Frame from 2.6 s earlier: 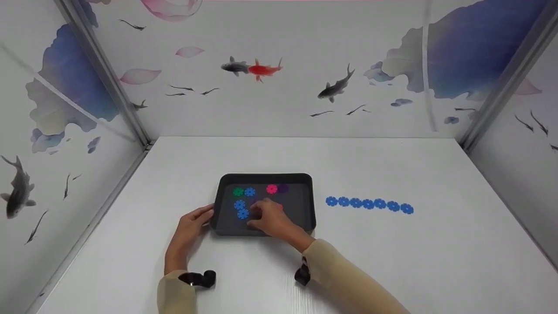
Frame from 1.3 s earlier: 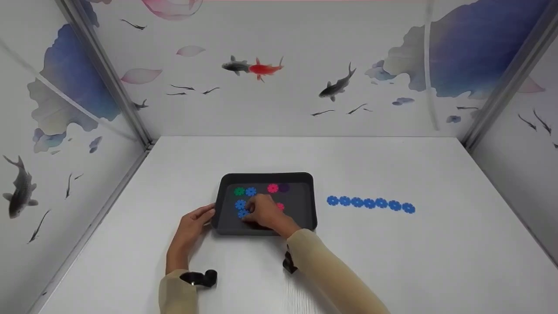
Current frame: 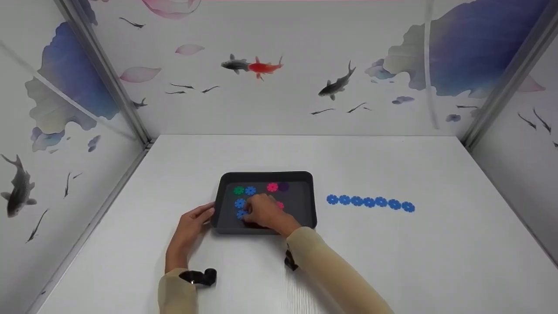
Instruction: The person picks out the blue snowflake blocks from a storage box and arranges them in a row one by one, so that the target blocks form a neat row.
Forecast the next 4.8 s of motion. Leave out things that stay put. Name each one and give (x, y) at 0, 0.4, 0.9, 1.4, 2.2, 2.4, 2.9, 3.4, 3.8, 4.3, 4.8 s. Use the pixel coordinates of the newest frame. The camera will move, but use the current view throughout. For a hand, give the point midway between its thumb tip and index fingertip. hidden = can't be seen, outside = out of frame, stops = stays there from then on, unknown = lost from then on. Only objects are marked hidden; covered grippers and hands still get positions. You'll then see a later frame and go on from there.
blue snowflake block: (242, 214) (242, 213) (254, 208) (267, 204) (287, 193) (296, 189) (325, 185) (345, 188) (364, 191) (391, 195) (413, 201)
right hand: (248, 215) (250, 213) (260, 208) (274, 207) (294, 195) (303, 191) (329, 188) (350, 191) (369, 195) (395, 199) (418, 205)

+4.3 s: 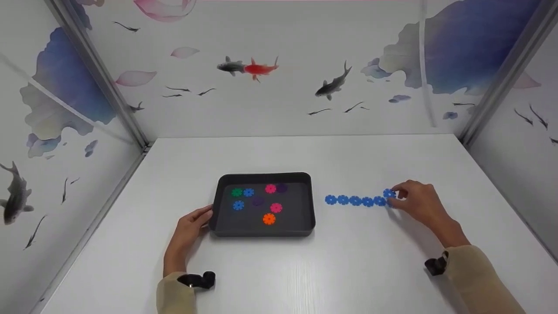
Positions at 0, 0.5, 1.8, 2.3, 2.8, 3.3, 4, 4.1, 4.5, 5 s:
blue snowflake block: (389, 194) (412, 200) (420, 208) stops
right hand: (394, 198) (416, 203) (415, 198) (385, 185) (350, 193) (315, 197) (272, 202) (268, 203) (254, 205) (246, 207)

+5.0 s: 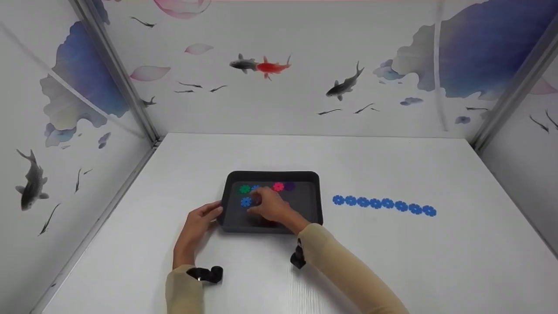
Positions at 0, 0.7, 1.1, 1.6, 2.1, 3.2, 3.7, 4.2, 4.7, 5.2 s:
blue snowflake block: (246, 201) (246, 201) (245, 202) (246, 204) (246, 204) (248, 198) (258, 196) (272, 192) (296, 187) (322, 187)
right hand: (253, 203) (251, 203) (249, 203) (250, 203) (249, 203) (253, 200) (262, 198) (277, 196) (301, 189) (324, 189)

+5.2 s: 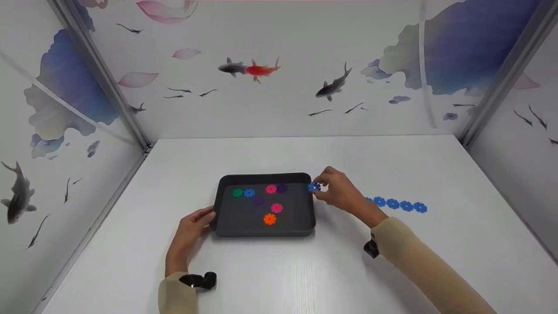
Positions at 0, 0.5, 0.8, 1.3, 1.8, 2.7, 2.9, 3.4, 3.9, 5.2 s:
blue snowflake block: (314, 188) (339, 187) (354, 186) (379, 188) (403, 194) (433, 204) (435, 205) (432, 206) hidden (433, 207)
right hand: (316, 190) (341, 190) (356, 188) (382, 191) (406, 197) (435, 207) (437, 208) (434, 206) (411, 191) (317, 187)

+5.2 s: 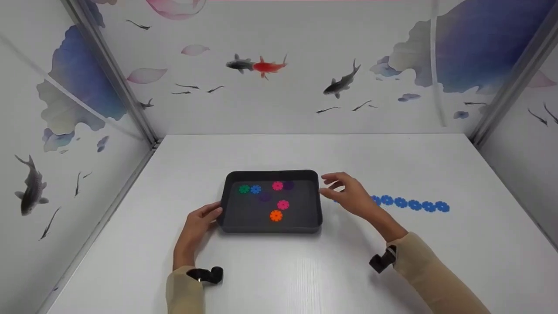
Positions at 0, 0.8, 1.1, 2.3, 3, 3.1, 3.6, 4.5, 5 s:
right hand: (324, 184) (289, 188) (281, 190) (267, 187) (260, 189) stops

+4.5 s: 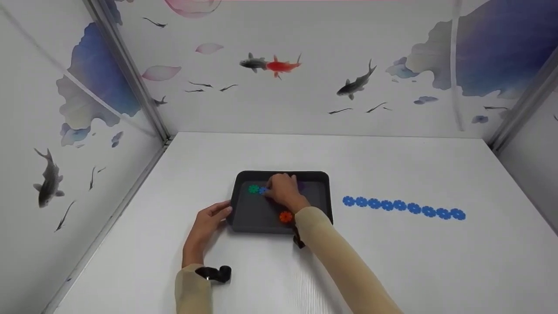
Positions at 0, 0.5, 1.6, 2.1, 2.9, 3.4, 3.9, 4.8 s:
blue snowflake block: (263, 190) (265, 190) (264, 189) (271, 185) (295, 183) (313, 187) (342, 190) (392, 193)
right hand: (269, 190) (271, 190) (271, 191) (277, 186) (301, 186) (320, 191) (345, 193) (396, 197)

